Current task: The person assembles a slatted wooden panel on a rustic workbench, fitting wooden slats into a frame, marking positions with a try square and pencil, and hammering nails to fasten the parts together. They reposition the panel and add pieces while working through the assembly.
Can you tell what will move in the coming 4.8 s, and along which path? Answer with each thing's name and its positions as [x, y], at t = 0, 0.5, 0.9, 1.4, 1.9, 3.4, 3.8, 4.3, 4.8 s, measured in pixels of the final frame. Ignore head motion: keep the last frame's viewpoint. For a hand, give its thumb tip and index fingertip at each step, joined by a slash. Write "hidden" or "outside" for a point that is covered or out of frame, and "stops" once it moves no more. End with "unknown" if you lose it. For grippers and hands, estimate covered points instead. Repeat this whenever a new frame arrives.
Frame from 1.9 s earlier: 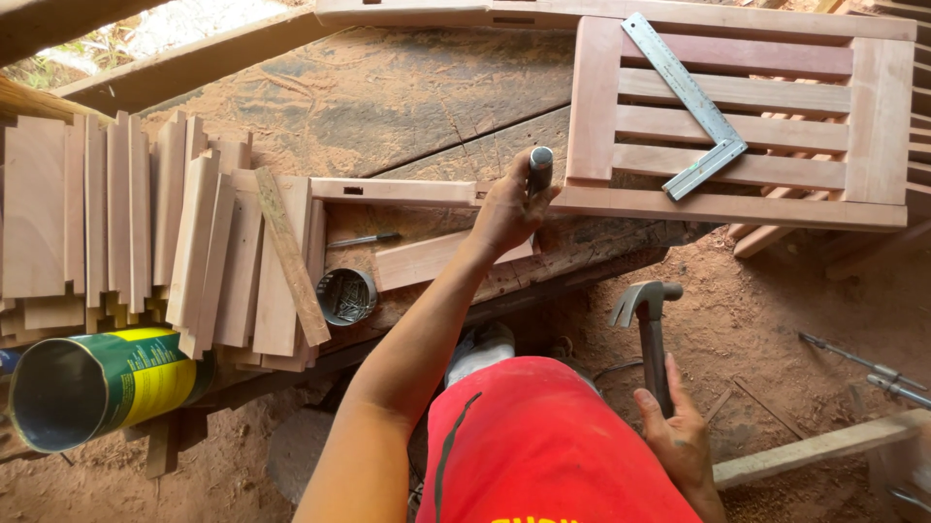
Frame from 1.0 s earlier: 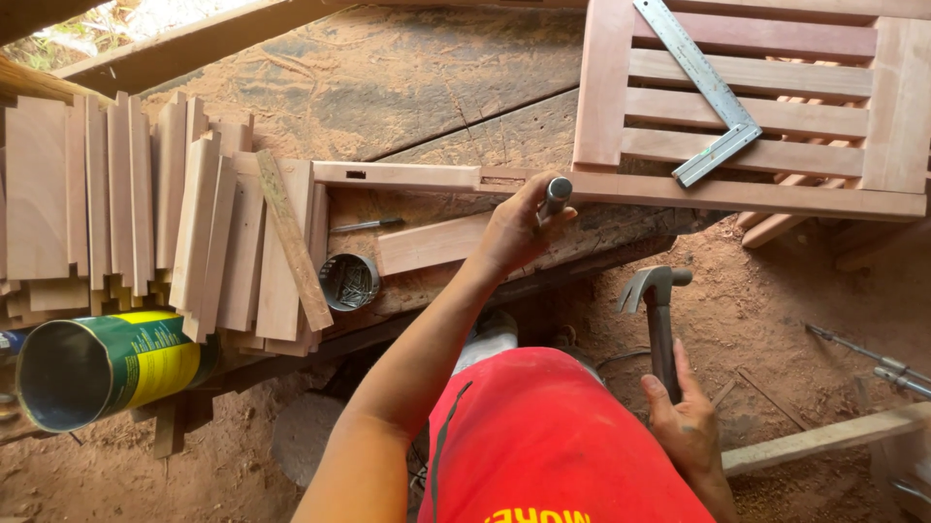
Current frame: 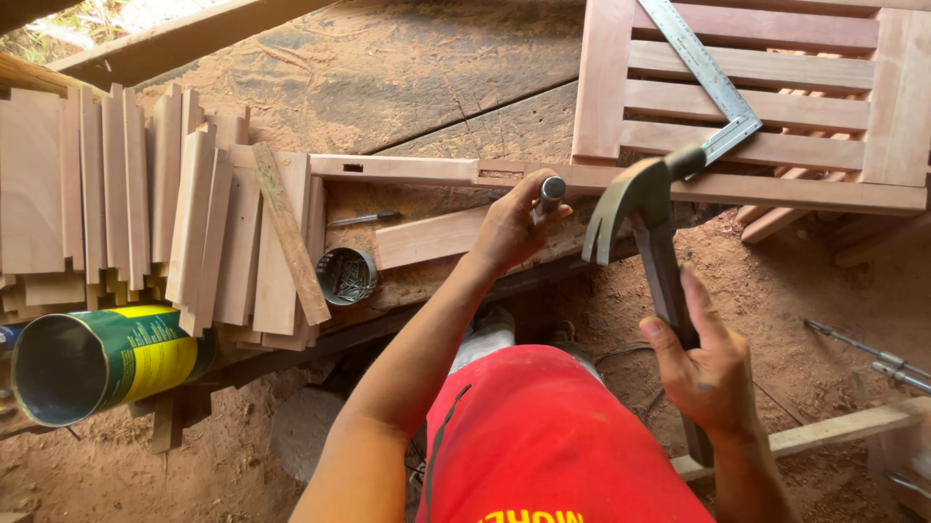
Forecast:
claw hammer: [662, 269] [584, 245] [836, 293] [639, 269] [667, 258] [654, 290] [655, 285] [605, 234] [586, 256]
black-handled chisel: [548, 202] [544, 199] [540, 198] [542, 165] [544, 166] [550, 163] [552, 174] hidden hidden
left hand: [564, 213]/[559, 181] [563, 210]/[562, 175] [562, 207]/[553, 174] [560, 180]/[552, 143] [562, 180]/[556, 143] [564, 181]/[560, 136] [567, 195]/[560, 150] [566, 210]/[552, 174] [551, 225]/[550, 184]
right hand: [653, 324]/[684, 265] [597, 296]/[607, 242] [747, 312]/[841, 309] [629, 318]/[656, 267] [654, 311]/[687, 252] [643, 330]/[678, 283] [645, 327]/[676, 277] [608, 294]/[631, 243] [599, 304]/[616, 251]

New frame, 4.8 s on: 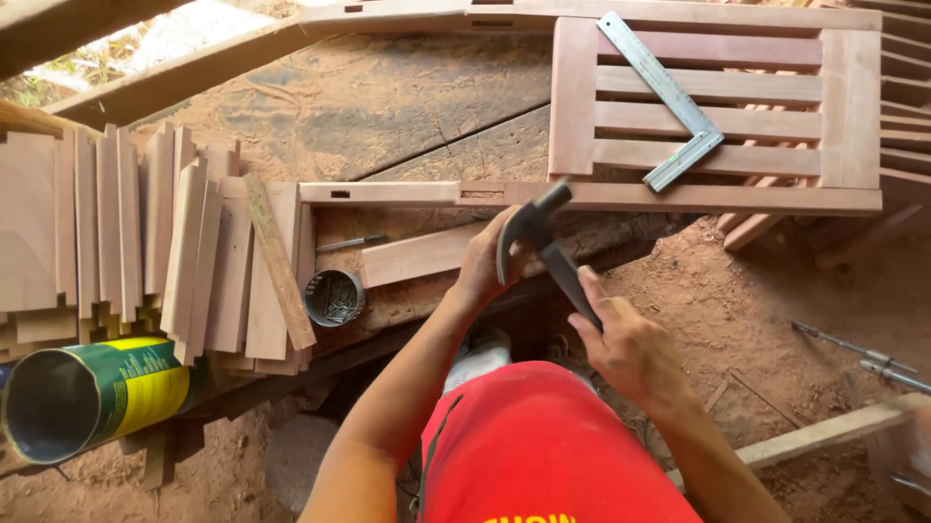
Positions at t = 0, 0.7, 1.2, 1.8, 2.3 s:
claw hammer: [563, 273] [681, 389] [633, 302] [425, 170] [379, 135]
black-handled chisel: hidden [409, 162] [443, 331] [412, 310] [393, 314]
left hand: [529, 245]/[526, 207] [445, 155]/[419, 119] [473, 334]/[457, 321] [410, 322]/[398, 310] [394, 315]/[379, 302]
right hand: [578, 319]/[591, 267] [662, 428]/[680, 399] [631, 366]/[651, 307] [474, 215]/[470, 211] [468, 223]/[466, 218]

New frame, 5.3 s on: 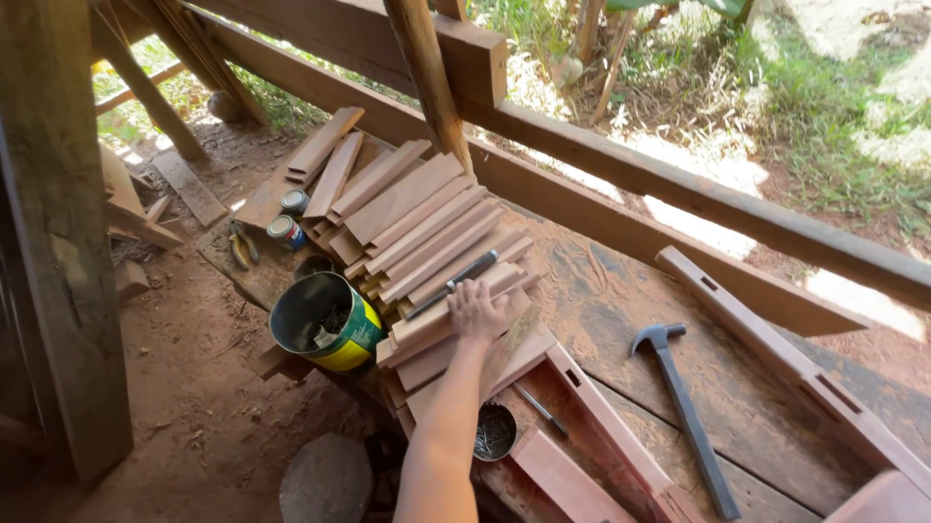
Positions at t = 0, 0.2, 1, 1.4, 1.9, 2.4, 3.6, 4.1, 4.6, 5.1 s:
flat wooden crosspiece board: [564, 487] [564, 487] [645, 520] [726, 476] [802, 506] [872, 508] [798, 464] [765, 447] [738, 450] [746, 445]
slatted wooden frame: [829, 479] [829, 479] [829, 479] [829, 479] [829, 479] [829, 479] outside outside outside outside
left hand: [504, 293]/[482, 279] [600, 405]/[593, 400] outside/[663, 493] [761, 461]/[733, 435] [840, 507]/[824, 507] [741, 480]/[726, 456] [645, 482]/[668, 460] [627, 481]/[652, 466] [621, 484]/[645, 467] [653, 520]/[660, 453]

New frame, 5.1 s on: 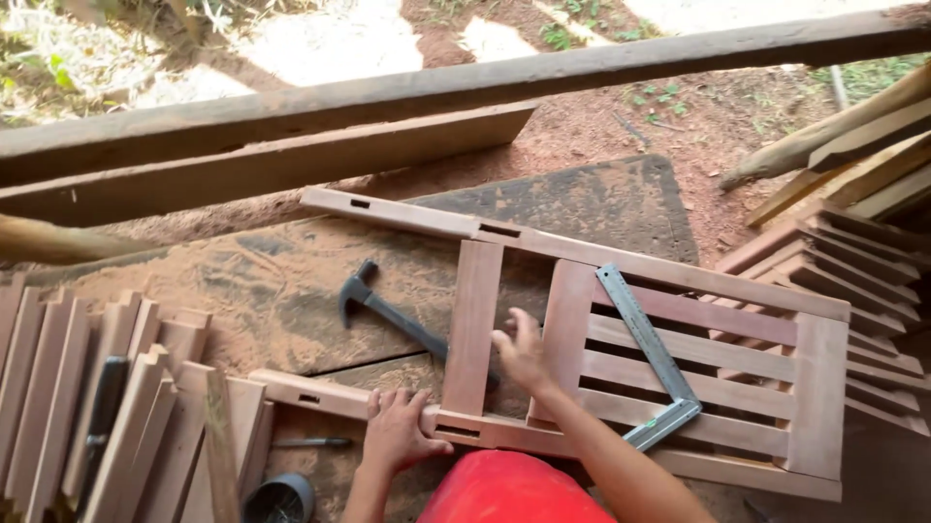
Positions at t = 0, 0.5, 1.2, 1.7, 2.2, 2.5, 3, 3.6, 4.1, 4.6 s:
claw hammer: [407, 327] [419, 324] [414, 319] [384, 300] [320, 417] [365, 427] [351, 427] [351, 427] [376, 408] [569, 370]
metal try square: [652, 346] [669, 347] [676, 357] [677, 362] [565, 336] [480, 317] [353, 334] [224, 458] [230, 452] [230, 452]
left hand: [450, 453]/[426, 391] [447, 324]/[398, 328] [434, 313]/[409, 323] [401, 298]/[380, 294] [329, 390]/[320, 391] [366, 405]/[365, 400] [397, 434]/[378, 412] [241, 485]/[203, 477] [390, 369]/[363, 351] [516, 363]/[516, 347]
right hand: [497, 332]/[511, 310] [667, 392]/[724, 393] [695, 420]/[715, 422] [690, 426]/[727, 431] unknown

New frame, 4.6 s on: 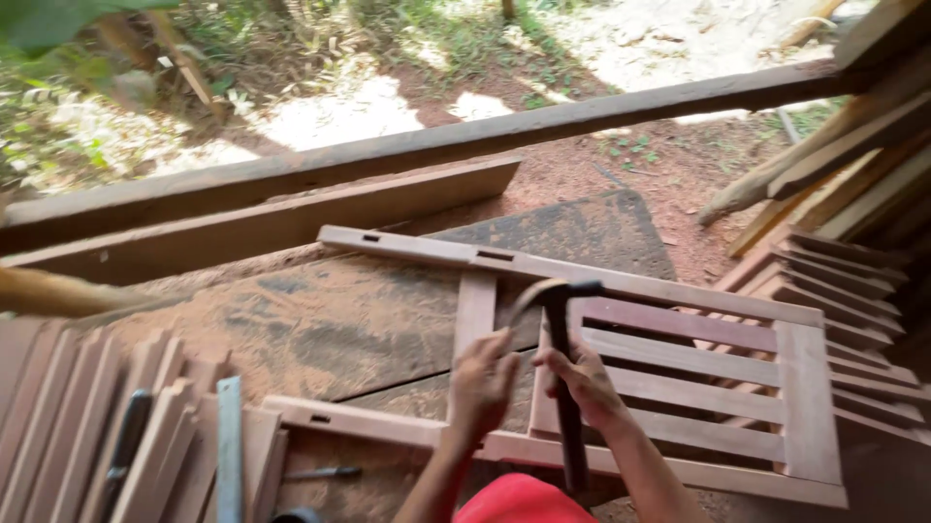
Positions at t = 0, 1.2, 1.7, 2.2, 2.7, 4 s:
claw hammer: [561, 363] [618, 277] [656, 288] [686, 306] [666, 347] hidden
flat wooden crosspiece board: [474, 323] [492, 335] [502, 326] [497, 320] [471, 326] [479, 322]
slatted wooden frame: [604, 370] [587, 355] [595, 350] [579, 332] [554, 365] [522, 437]
left hand: [512, 355]/[512, 342] [512, 324]/[474, 295] [518, 326]/[475, 287] [504, 318]/[457, 272] [479, 331]/[444, 297] [434, 283]/[434, 273]
right hand: [555, 357]/[544, 346] [627, 299]/[614, 269] [673, 306]/[649, 273] [686, 307]/[690, 276] [668, 342]/[663, 315] unknown

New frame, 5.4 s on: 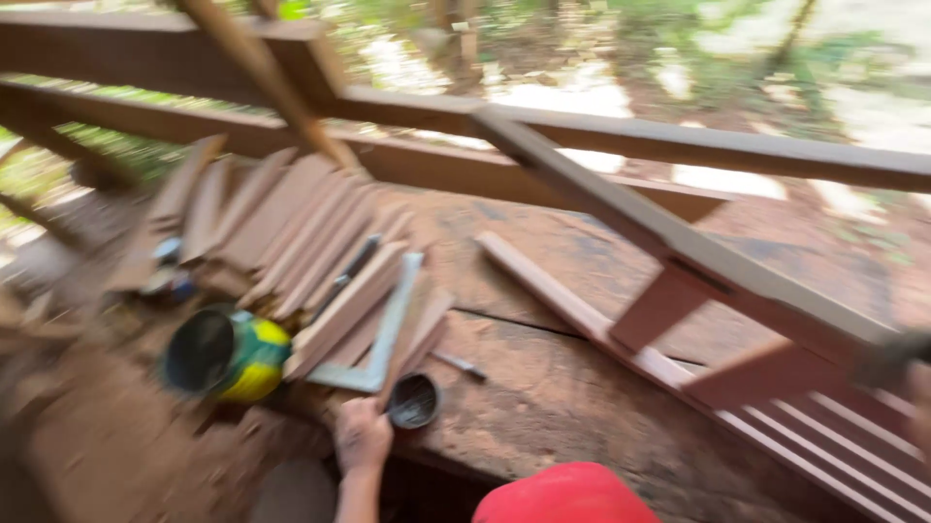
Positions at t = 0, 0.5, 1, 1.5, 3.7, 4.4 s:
claw hammer: [899, 363] outside outside outside hidden hidden
slatted wooden frame: [756, 375] [787, 393] [810, 401] [803, 401] [807, 414] [788, 387]
thin scrap wood stick: [403, 341] [434, 357] [788, 274] [781, 298] [788, 291] [815, 250]
left hand: [380, 416]/[378, 406] [426, 424]/[408, 418] [671, 266]/[686, 236] [692, 296]/[703, 237] [686, 295]/[684, 232] [718, 253]/[720, 189]
right hand: [915, 379]/[903, 364] [930, 381]/outside [917, 409]/outside outside unknown

